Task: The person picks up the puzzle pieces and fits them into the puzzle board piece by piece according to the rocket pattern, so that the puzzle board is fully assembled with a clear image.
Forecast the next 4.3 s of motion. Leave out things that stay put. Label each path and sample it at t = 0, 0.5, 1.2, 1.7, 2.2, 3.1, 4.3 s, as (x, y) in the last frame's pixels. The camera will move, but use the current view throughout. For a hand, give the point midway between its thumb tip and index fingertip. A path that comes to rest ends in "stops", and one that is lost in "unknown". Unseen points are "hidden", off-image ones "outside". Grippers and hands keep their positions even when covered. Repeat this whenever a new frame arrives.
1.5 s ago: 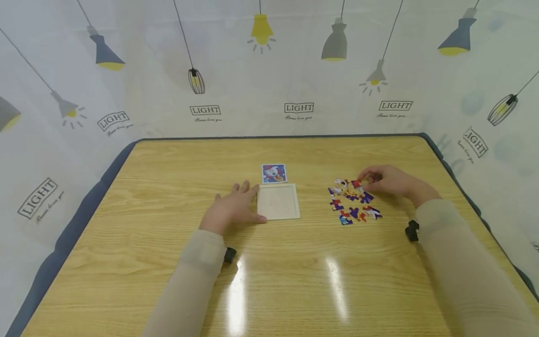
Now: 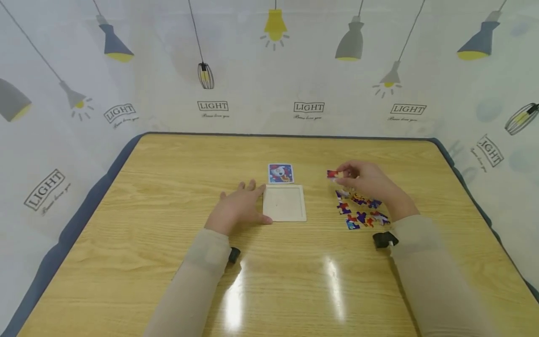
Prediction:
red and white corner puzzle piece: (334, 175) (272, 188) stops
right hand: (332, 176) (276, 188) (274, 192) (278, 181) (307, 177) (368, 186) (373, 189)

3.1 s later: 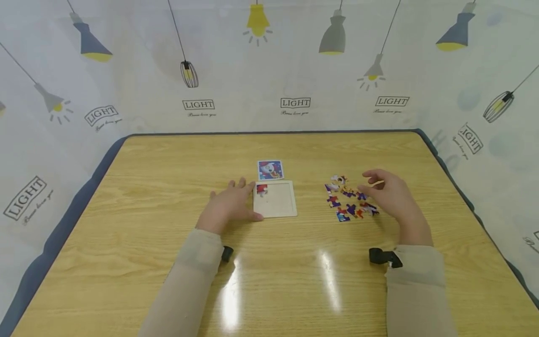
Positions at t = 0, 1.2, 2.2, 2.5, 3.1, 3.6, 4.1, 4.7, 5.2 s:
white, red and blue edge puzzle piece: (370, 209) (370, 209) (369, 209) (369, 209) (354, 181) (297, 172) (276, 181) (272, 187) (273, 188)
right hand: (355, 179) (361, 182) (366, 209) (366, 210) (350, 183) (297, 174) (277, 181) (274, 187) (275, 188)

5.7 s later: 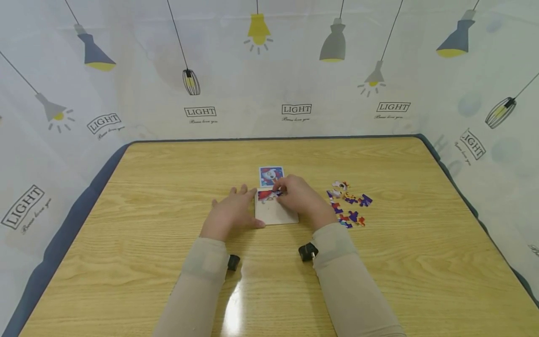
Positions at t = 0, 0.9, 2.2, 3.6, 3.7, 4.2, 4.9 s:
right hand: (275, 194) (275, 195) (319, 168) (363, 199) stops

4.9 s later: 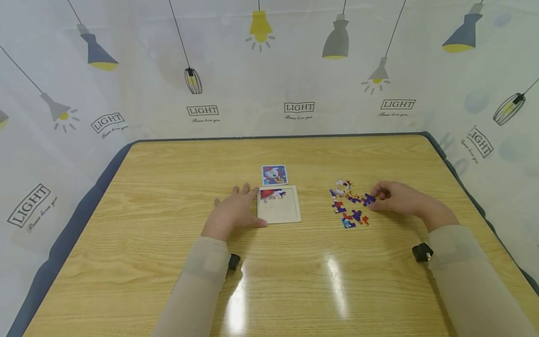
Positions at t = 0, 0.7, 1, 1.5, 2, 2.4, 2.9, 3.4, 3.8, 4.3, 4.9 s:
dark blue corner puzzle piece: (369, 199) (369, 199) (369, 200) (366, 176) (306, 169) (290, 184) (288, 192) stops
right hand: (365, 201) (365, 201) (366, 200) (362, 178) (307, 172) (292, 184) (289, 191) (289, 193) (289, 194) (289, 194) (307, 176)

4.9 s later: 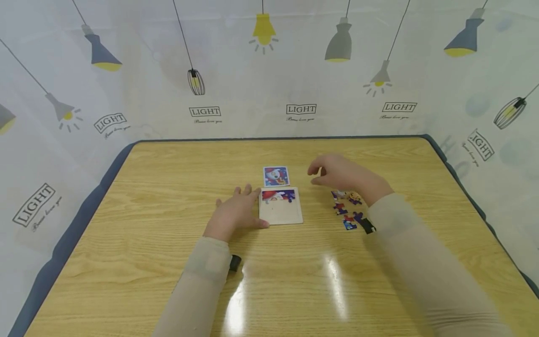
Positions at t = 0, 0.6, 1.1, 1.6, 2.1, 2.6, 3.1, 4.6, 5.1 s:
purple and white edge puzzle piece: (337, 195) (337, 195) (337, 195) (338, 195) (337, 195) (334, 191) (316, 186) (268, 200) (268, 202)
right hand: (309, 178) (333, 178) (339, 187) (337, 192) (336, 193) (332, 191) (314, 187) (270, 200) (270, 202)

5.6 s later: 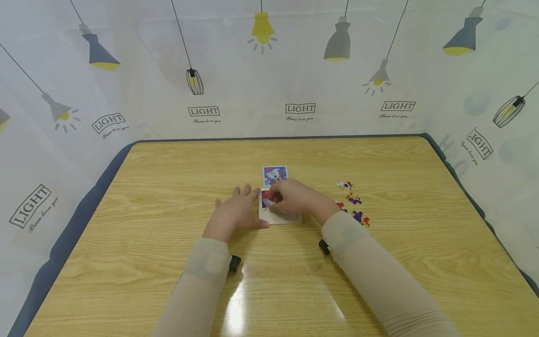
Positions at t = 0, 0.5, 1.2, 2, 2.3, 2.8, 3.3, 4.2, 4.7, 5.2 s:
right hand: (269, 203) (269, 204) (270, 199) (276, 186) (285, 183) (317, 177) (343, 172) (339, 179) stops

